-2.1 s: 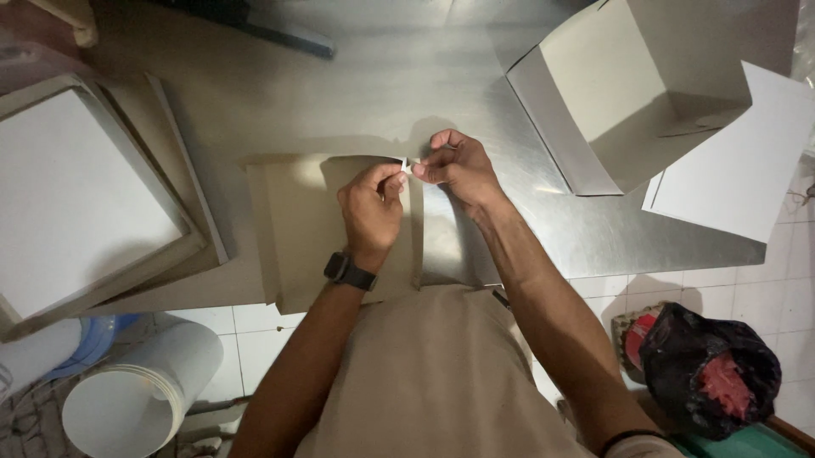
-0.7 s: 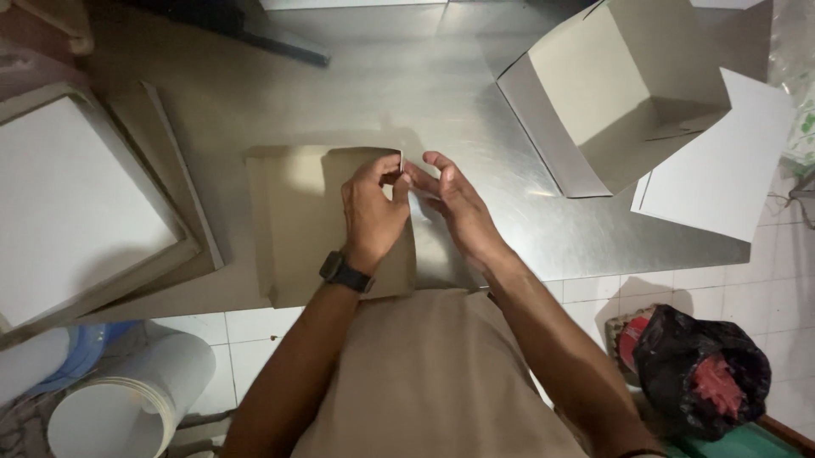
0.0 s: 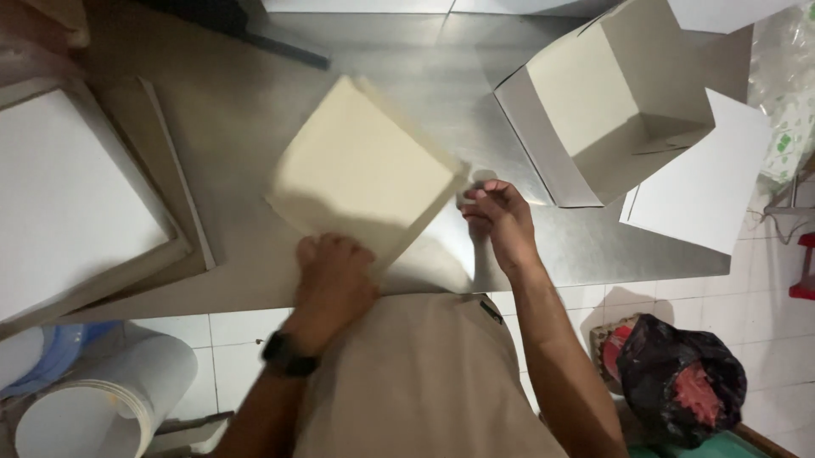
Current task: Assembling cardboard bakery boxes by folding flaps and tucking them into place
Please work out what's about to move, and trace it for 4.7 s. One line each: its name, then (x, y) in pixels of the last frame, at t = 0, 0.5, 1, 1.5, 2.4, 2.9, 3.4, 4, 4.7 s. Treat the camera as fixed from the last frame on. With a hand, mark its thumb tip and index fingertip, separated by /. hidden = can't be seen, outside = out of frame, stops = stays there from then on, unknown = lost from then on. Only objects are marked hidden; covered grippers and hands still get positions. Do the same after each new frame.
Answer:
shallow cardboard box lid, white outside and beige inside: (365, 172) (347, 203) (326, 204) (312, 195) (328, 178) (320, 176) (333, 156) (334, 156) (325, 161)
left hand: (373, 284)/(370, 261) (416, 250)/(394, 253) (410, 243)/(398, 255) (390, 214)/(386, 228) (412, 246)/(398, 236) (407, 249)/(396, 245) (389, 239)/(390, 239) (382, 247)/(382, 230) (381, 246)/(381, 241)
right hand: (480, 193)/(485, 188) (455, 236)/(453, 224) (420, 280)/(422, 272) (410, 264)/(412, 261) (413, 229)/(422, 222) (400, 233)/(407, 225) (401, 240)/(411, 217) (396, 237)/(409, 220) (389, 235)/(408, 216)

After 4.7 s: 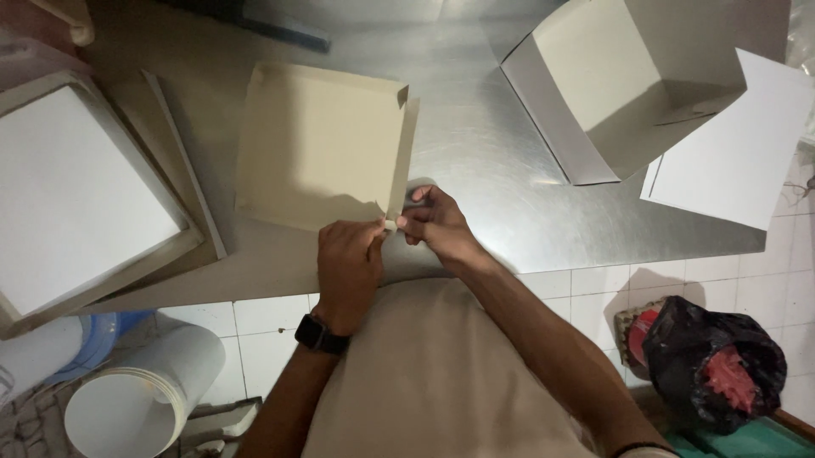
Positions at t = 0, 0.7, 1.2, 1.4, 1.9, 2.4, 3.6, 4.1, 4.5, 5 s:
shallow cardboard box lid, white outside and beige inside: (326, 148) (318, 153) (320, 157) (320, 160) (342, 143) (319, 165) (309, 170) (323, 198) (327, 203) (333, 161)
left hand: (385, 231)/(385, 226) (384, 229)/(384, 225) (387, 233)/(390, 222) (390, 236)/(393, 224) (370, 241)/(373, 238) (403, 172)/(393, 165) (400, 166)/(400, 159) (407, 174)/(417, 163) (407, 177)/(410, 163) (394, 233)/(399, 215)
right hand: (395, 220)/(414, 201) (395, 224)/(412, 201) (394, 227)/(407, 211) (390, 226)/(407, 211) (436, 197)/(433, 193) (439, 180)/(444, 170) (411, 161)/(433, 145) (416, 159)/(430, 152) (430, 165)/(426, 152) (477, 177)/(475, 174)

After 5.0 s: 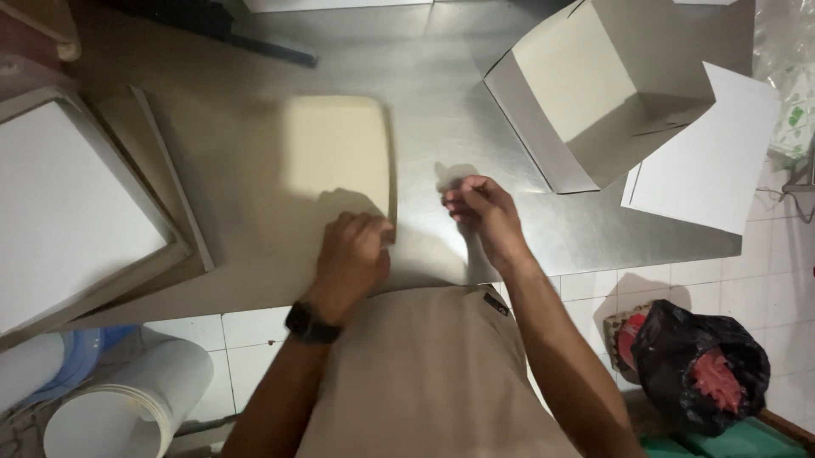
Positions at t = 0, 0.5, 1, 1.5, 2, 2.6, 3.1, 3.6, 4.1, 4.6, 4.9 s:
shallow cardboard box lid, white outside and beige inside: (321, 174) (373, 167) (373, 163) (379, 176) (654, 204) (684, 184) (605, 101) (599, 116) (583, 122) (589, 129) (592, 151)
deep open cardboard box base: (599, 93) (599, 93) (599, 93) (599, 93) (599, 93) (600, 144) (615, 211) stops
left hand: (383, 244)/(387, 226) (366, 249)/(371, 234) (411, 266)/(413, 250) (281, 271)/(272, 258) (562, 156)/(565, 147) (556, 240)/(558, 218) (545, 126)/(519, 104) (536, 137)/(501, 114) (518, 143)/(483, 121) (531, 142)/(499, 119) (551, 172)/(525, 138)
right hand: (463, 189)/(461, 186) (453, 214)/(458, 198) (437, 243)/(440, 228) (536, 202)/(549, 190) (733, 205)/(723, 164) (785, 182)/(756, 170) (686, 71)/(673, 65) (673, 84)/(673, 79) (660, 89)/(665, 90) (665, 112)/(667, 108) (660, 140)/(668, 136)

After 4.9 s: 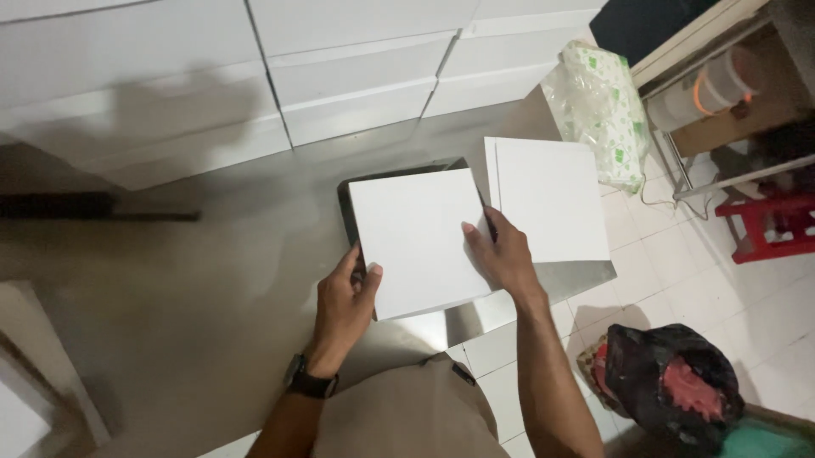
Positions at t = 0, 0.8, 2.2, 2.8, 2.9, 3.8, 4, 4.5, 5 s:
shallow cardboard box lid, white outside and beige inside: (420, 242) (411, 237) (419, 232) (420, 222) (415, 232) (201, 281) (200, 286) (270, 318) (284, 306)
small white square cardboard lid: (15, 422) (15, 422) (15, 422) (15, 422) (15, 422) (15, 422) (15, 422) (15, 422) outside
left hand: (382, 270)/(364, 244) (381, 275)/(357, 239) (389, 276)/(360, 245) (364, 275)/(337, 237) (351, 272)/(325, 237) (278, 397)/(219, 364) (185, 403)/(146, 391) outside outside
right hand: (466, 222)/(483, 212) (460, 216)/(474, 204) (469, 212)/(481, 200) (480, 238)/(490, 194) (480, 262)/(489, 215) (234, 439)/(195, 418) (236, 441)/(202, 435) (311, 313)/(307, 295) (324, 312)/(335, 306)

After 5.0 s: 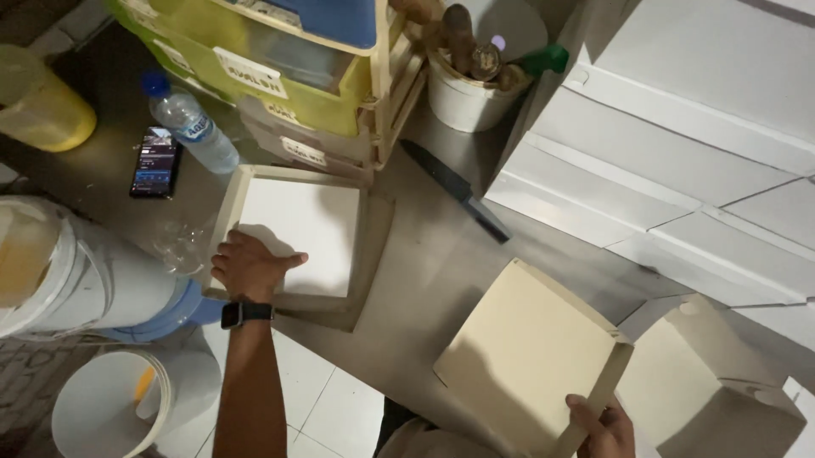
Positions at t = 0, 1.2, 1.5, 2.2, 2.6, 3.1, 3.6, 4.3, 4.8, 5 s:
shallow cardboard box lid, white outside and beige inside: (532, 360) (504, 332) (454, 318) (290, 259) (283, 256) (296, 245) stops
left hand: (310, 261)/(230, 238) (432, 316)/(433, 316) (364, 304)/(380, 286) (270, 259)/(243, 239) (344, 292)/(334, 292) (288, 275)/(296, 269) (130, 197)/(120, 195) (180, 147)/(162, 146) (185, 147)/(157, 134) (187, 149)/(149, 119)
right hand: (569, 398)/(577, 401) (545, 355)/(545, 347) (526, 342)/(515, 317) (555, 371)/(550, 364) (585, 393)/(584, 389) (584, 409)/(584, 405) (528, 445)/(534, 444) (517, 424)/(525, 433) (526, 427)/(534, 437) (528, 428)/(534, 438)

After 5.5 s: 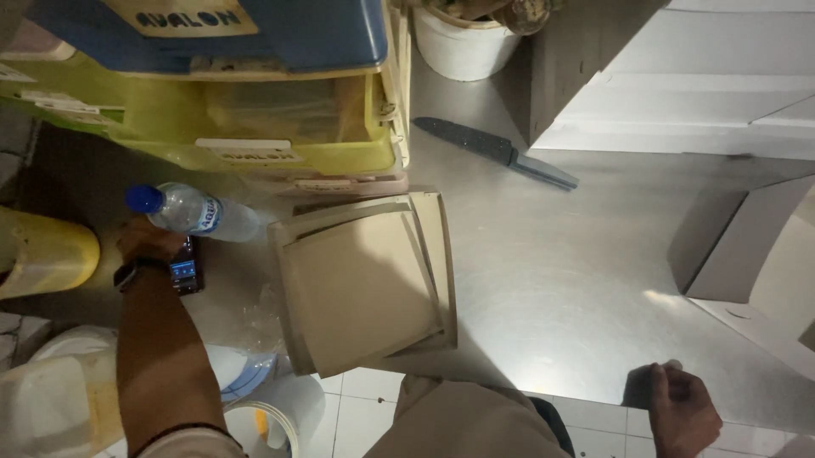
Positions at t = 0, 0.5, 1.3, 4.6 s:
left hand: (183, 229)/(164, 228) (185, 222)/(153, 223) (209, 229)/(168, 199) unknown
right hand: (660, 369)/(668, 375) (662, 371)/(668, 377) (661, 367)/(667, 375) (671, 391)/(674, 390)

